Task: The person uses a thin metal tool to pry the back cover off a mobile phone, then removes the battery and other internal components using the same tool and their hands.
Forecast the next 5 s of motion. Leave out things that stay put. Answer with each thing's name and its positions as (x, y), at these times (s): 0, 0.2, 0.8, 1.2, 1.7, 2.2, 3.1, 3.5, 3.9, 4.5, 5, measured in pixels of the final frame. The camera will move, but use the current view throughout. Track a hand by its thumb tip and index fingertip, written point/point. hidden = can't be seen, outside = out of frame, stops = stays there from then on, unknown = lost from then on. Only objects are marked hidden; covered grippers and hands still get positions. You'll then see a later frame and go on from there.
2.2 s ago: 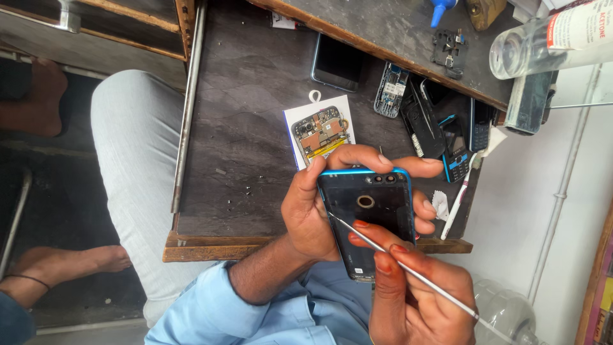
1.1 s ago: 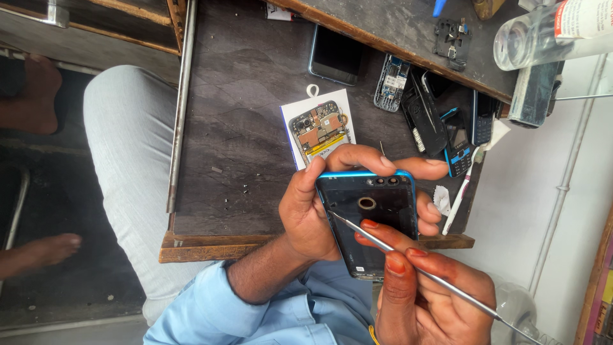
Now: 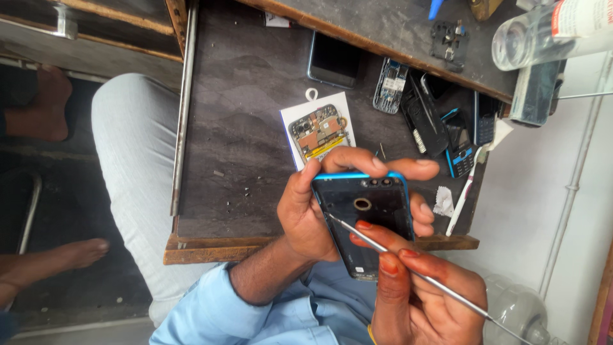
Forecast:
blue phone back cover: (366, 224) (363, 223) (365, 223) (369, 209) (355, 265) (363, 266) (412, 297) (383, 273) (369, 257) (353, 247) (351, 243)
thin metal pry tool: (421, 275) (420, 274) (426, 277) (468, 231) (487, 227) (500, 242) (576, 274) (535, 273) outside (360, 307) (358, 301)
left hand: (311, 159)/(373, 170) (310, 158)/(371, 167) (308, 160)/(371, 167) (306, 146)/(376, 153) (369, 214)/(382, 200) (398, 226)/(395, 222) (465, 280)/(457, 249) (337, 187)/(412, 204) (298, 173)/(381, 197) (287, 173)/(365, 203) (289, 172)/(366, 200)
right hand: (389, 262)/(416, 248) (386, 260)/(413, 245) (389, 262)/(418, 246) (467, 228)/(469, 223) (486, 226)/(488, 218) (489, 239)/(496, 229) (562, 277)/(543, 267) (543, 282)/(506, 270) (432, 344)/(437, 323) (345, 289)/(360, 291) (349, 289)/(359, 284)

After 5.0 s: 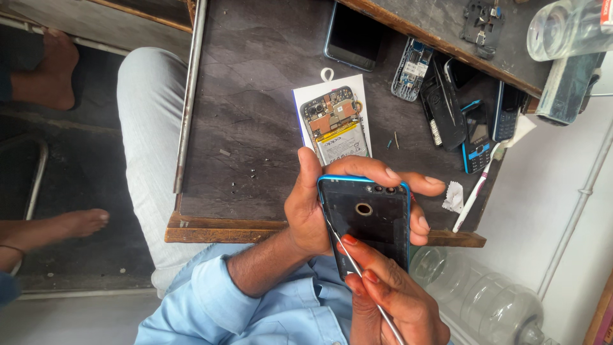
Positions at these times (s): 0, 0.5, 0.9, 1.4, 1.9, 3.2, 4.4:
blue phone back cover: (366, 228) (369, 229) (367, 229) (367, 229) (357, 236) (407, 286) (308, 203)
thin metal pry tool: (368, 287) (376, 285) (373, 284) (375, 284) hidden (510, 264) (402, 189)
left hand: (305, 150)/(386, 184) (308, 150)/(394, 178) (309, 151)/(391, 180) (307, 151)/(391, 181) (303, 136)/(372, 163) (318, 151)/(384, 178) (237, 144)/(322, 124)
right hand: (359, 275)/(370, 271) (363, 277)/(373, 269) (364, 274)/(376, 265) (365, 273)/(378, 268) (497, 297)/(499, 270) (524, 252)/(480, 242) (408, 196)/(415, 192)

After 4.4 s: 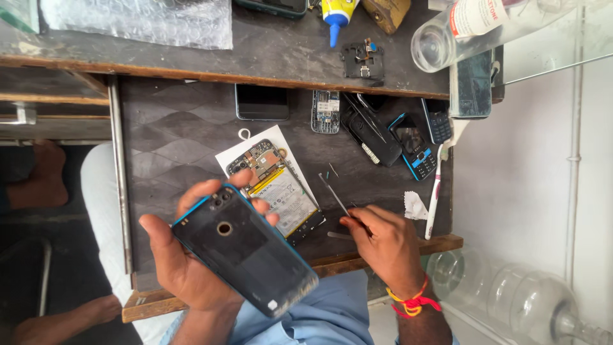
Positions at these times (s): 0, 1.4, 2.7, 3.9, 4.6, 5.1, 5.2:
blue phone back cover: (244, 250) (269, 199) stops
clear acetone bottle: (479, 23) (479, 23) (274, 299) (185, 299) (383, 2) (474, 10) (464, 19)
white and purple toothbrush: (436, 190) (436, 190) (436, 190) (439, 189) (429, 194) (425, 199) (425, 201)
left hand: (140, 224)/(213, 186) (149, 233)/(149, 200) (312, 339)/(287, 262) (190, 343)/outside (480, 61)/outside (501, 55)/outside (491, 56)/outside
right hand: (345, 218)/(352, 212) (521, 90)/(586, 74) (337, 303)/(342, 252) (437, 209)/(437, 204) (432, 202)/(438, 193) (442, 209)/(442, 196) (444, 209)/(446, 196)

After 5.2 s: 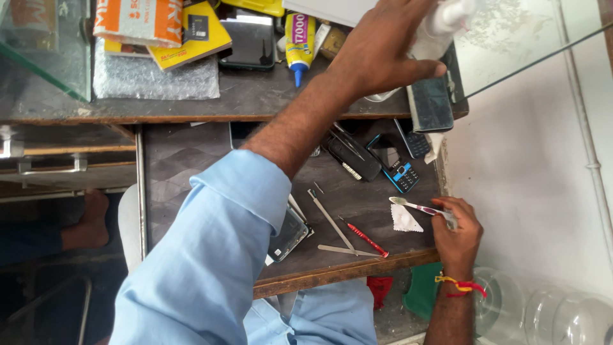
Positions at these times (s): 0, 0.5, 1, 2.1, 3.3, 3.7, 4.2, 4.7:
blue phone back cover: (288, 233) (288, 233) (288, 233) (259, 227) (258, 240) (266, 242) (268, 242) (275, 249)
clear acetone bottle: (428, 40) (408, 66) stops
short blue side button: (318, 187) (318, 187) (318, 187) (318, 187) (305, 188) (309, 187) (306, 221) (268, 231)
left hand: (437, 69)/(438, 0) (302, 123)/(258, 72) (199, 265)/(170, 249) (210, 267)/(194, 241) (176, 238)/(215, 193) (178, 240)/(215, 194) (178, 252)/(212, 201) (188, 264)/(224, 211)
right hand: (437, 212)/(436, 200) (257, 260)/(294, 197) (257, 252)/(290, 192) (292, 236)/(292, 225) (307, 190)/(309, 187) (314, 190)/(316, 187) (307, 220)/(308, 216) (270, 232)/(263, 223)

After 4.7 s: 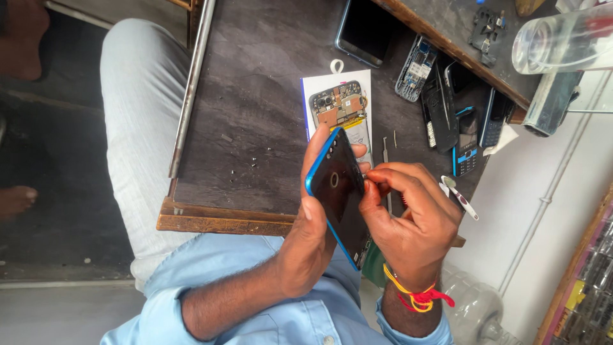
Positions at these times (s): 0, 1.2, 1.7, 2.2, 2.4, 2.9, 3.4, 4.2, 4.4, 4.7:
blue phone back cover: (340, 196) (347, 188) (316, 174) (313, 177) (314, 177) (320, 172) (340, 191) stops
long thin side button strip: (395, 139) (395, 139) (395, 139) (397, 141) (417, 167) (411, 205) (312, 218) (317, 216) (311, 214) (308, 214)
left hand: (303, 200)/(324, 130) (307, 191)/(324, 129) (268, 185)/(271, 121) (265, 188)/(271, 123) (265, 186)/(272, 123) (265, 187)/(291, 125) (269, 185)/(321, 133) (270, 192)/(320, 134) (267, 191)/(318, 135) (268, 194)/(318, 139)
right hand: (370, 181)/(377, 170) (397, 180)/(406, 175) (410, 165)/(416, 157) (401, 149)/(403, 149) (428, 166)/(418, 167) (421, 208)/(411, 209) (323, 223)/(331, 216) (327, 221)/(332, 207) (319, 226)/(326, 210) (314, 227)/(322, 211)

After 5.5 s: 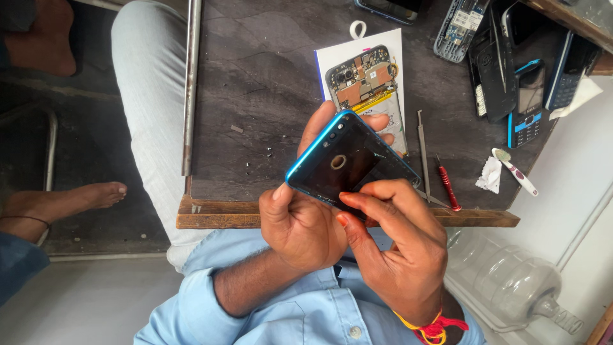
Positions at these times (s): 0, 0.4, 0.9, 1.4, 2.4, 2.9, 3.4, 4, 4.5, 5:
blue phone back cover: (351, 168) (350, 164) (348, 163) (351, 164) (349, 161) (336, 159) (328, 155) stops
left hand: (274, 181)/(327, 109) (278, 183)/(327, 110) (277, 185)/(327, 107) (276, 178)/(331, 107) (284, 173)/(335, 105) (284, 171)/(338, 104) (282, 170)/(329, 101) (281, 170)/(330, 100) (285, 170)/(330, 101) (286, 168)/(329, 101)
right hand: (342, 215)/(348, 192) (333, 211)/(342, 196) (334, 212)/(339, 198) (334, 217)/(340, 197) (338, 211)/(337, 192) (343, 206)/(337, 178) (352, 207)/(345, 163) (345, 204)/(340, 182) (337, 198)/(337, 175) (333, 198)/(333, 176)

